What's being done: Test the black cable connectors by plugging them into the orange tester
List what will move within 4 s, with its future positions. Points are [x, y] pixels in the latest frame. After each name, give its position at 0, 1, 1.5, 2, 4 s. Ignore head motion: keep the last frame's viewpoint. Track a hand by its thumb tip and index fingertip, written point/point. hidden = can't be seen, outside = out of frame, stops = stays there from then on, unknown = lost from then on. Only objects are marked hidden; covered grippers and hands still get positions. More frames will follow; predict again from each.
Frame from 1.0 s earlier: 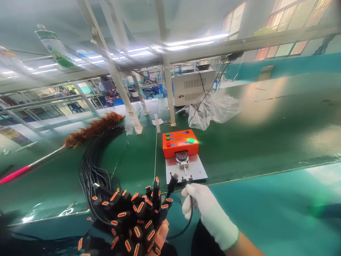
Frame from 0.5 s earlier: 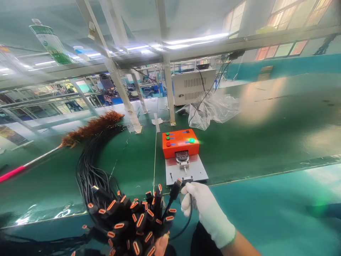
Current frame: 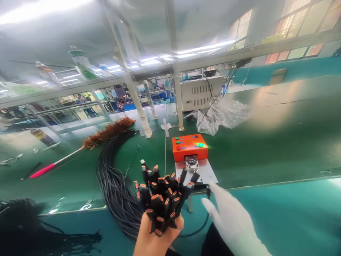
right hand: [204, 198]/[206, 191] [196, 191]/[199, 200] [196, 187]/[196, 195] [199, 197]/[200, 202] [203, 198]/[199, 183]

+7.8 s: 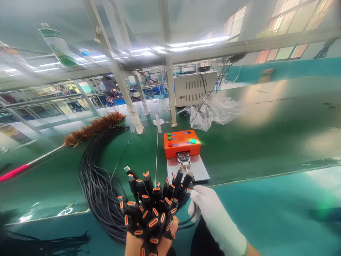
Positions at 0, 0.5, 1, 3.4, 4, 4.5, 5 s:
bundle of black cables with orange connectors: hidden hidden hidden [143, 205] [136, 214] [148, 211] [146, 204]
right hand: [189, 192]/[191, 200] [187, 187]/[188, 195] [200, 192]/[201, 195] [199, 188]/[199, 185] [192, 187]/[189, 195] [189, 183]/[188, 192] [195, 189]/[196, 195]

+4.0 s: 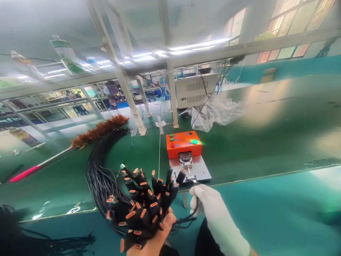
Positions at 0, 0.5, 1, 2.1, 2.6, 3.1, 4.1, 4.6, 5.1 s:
bundle of black cables with orange connectors: [141, 210] [152, 207] [150, 201] [150, 207] [151, 204] [152, 201] hidden hidden hidden
left hand: [169, 210]/[168, 215] [176, 205]/[174, 211] stops
right hand: [194, 186]/[191, 194] [192, 182]/[190, 191] [198, 189]/[198, 194] [190, 183]/[192, 195] [190, 182]/[191, 192] [202, 187]/[202, 187] [191, 192]/[197, 194] [189, 188]/[193, 187] [194, 191]/[198, 195]

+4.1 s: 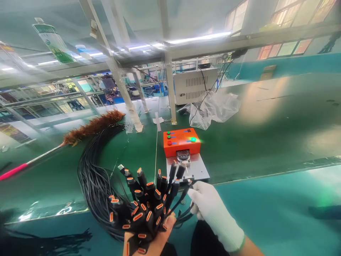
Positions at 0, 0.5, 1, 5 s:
right hand: [188, 191]/[194, 194] [186, 188]/[190, 187] [191, 191]/[195, 195] [202, 192]/[205, 185]

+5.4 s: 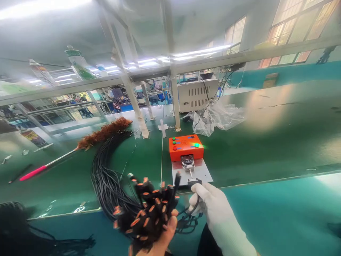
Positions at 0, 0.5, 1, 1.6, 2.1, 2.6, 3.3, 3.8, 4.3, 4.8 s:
bundle of black cables with orange connectors: [147, 215] [152, 209] [157, 203] hidden hidden hidden [161, 201] [159, 204] [159, 206] [149, 206]
right hand: [193, 183]/[191, 192] [191, 186]/[190, 194] [197, 197]/[200, 205] [196, 188]/[195, 197] [192, 184]/[192, 193] [201, 193]/[200, 194] [211, 189]/[201, 190] [195, 191]/[193, 195] [190, 187]/[190, 192] [191, 192]/[193, 199]

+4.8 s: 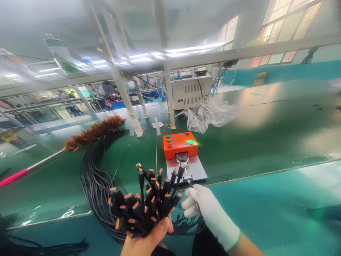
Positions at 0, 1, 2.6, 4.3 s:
bundle of black cables with orange connectors: [143, 208] [163, 198] [151, 199] [153, 196]
left hand: [169, 216]/[168, 206] [180, 220]/[178, 201] [173, 207]/[170, 196] [173, 206]/[171, 203]
right hand: [187, 190]/[188, 196] [172, 201]/[175, 207] [188, 186]/[187, 191] [186, 184]/[187, 194]

